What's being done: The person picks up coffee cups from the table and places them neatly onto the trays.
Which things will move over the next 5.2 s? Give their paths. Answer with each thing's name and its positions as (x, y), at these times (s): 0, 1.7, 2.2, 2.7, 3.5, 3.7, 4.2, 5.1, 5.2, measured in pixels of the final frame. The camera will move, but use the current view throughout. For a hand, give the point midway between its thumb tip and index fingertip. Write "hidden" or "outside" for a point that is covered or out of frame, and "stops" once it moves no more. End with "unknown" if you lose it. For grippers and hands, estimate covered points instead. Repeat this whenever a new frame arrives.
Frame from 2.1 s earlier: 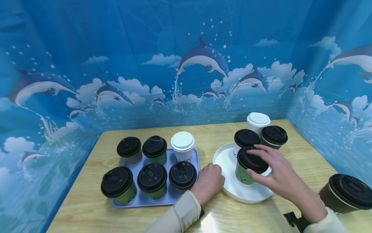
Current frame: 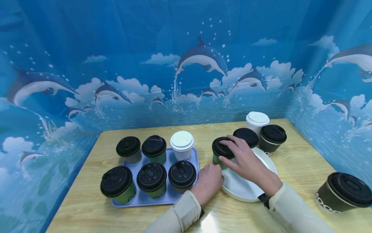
green cup with black lid: (223, 153) (227, 160) stops
dark gray cup with black lid: (343, 193) hidden (321, 180) (301, 164) (278, 152) (276, 149) (268, 151) (265, 153) (265, 153)
left hand: (218, 176) (223, 186) stops

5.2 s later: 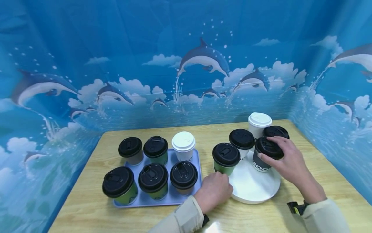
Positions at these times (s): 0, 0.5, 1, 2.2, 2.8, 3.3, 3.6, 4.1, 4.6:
dark gray cup with black lid: (267, 154) (266, 154) (266, 154) (261, 148) stops
dark gray cup with black lid: (277, 132) (277, 132) (277, 132) (277, 132) (281, 141) (283, 142) (287, 143) (295, 143) (298, 150)
left hand: (224, 187) (225, 187) (225, 187) (228, 190) (237, 204) stops
right hand: (264, 146) (264, 146) (264, 145) (276, 127) (276, 132) (279, 134) (284, 134) (293, 133) (297, 139)

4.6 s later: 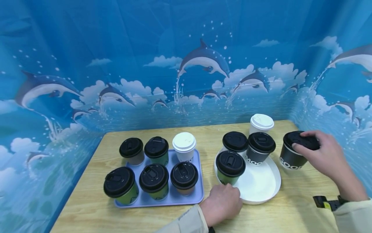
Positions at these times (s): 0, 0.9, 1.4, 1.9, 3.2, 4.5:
dark gray cup with black lid: (298, 150) (284, 164) (276, 167) (275, 171) (270, 165) (270, 165)
left hand: (235, 203) (236, 204) (236, 203) (236, 203) (234, 203) (241, 208)
right hand: (298, 139) (286, 155) (277, 160) (275, 164) (286, 133) (257, 122)

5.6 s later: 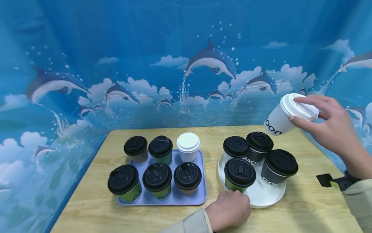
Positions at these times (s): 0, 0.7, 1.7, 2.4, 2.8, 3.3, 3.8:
white cup with white lid: (289, 115) (296, 145) (281, 183) (267, 184) (271, 184) (268, 185) (265, 185)
right hand: (293, 109) (299, 144) (279, 186) (264, 187) (267, 187) (263, 188) (263, 188)

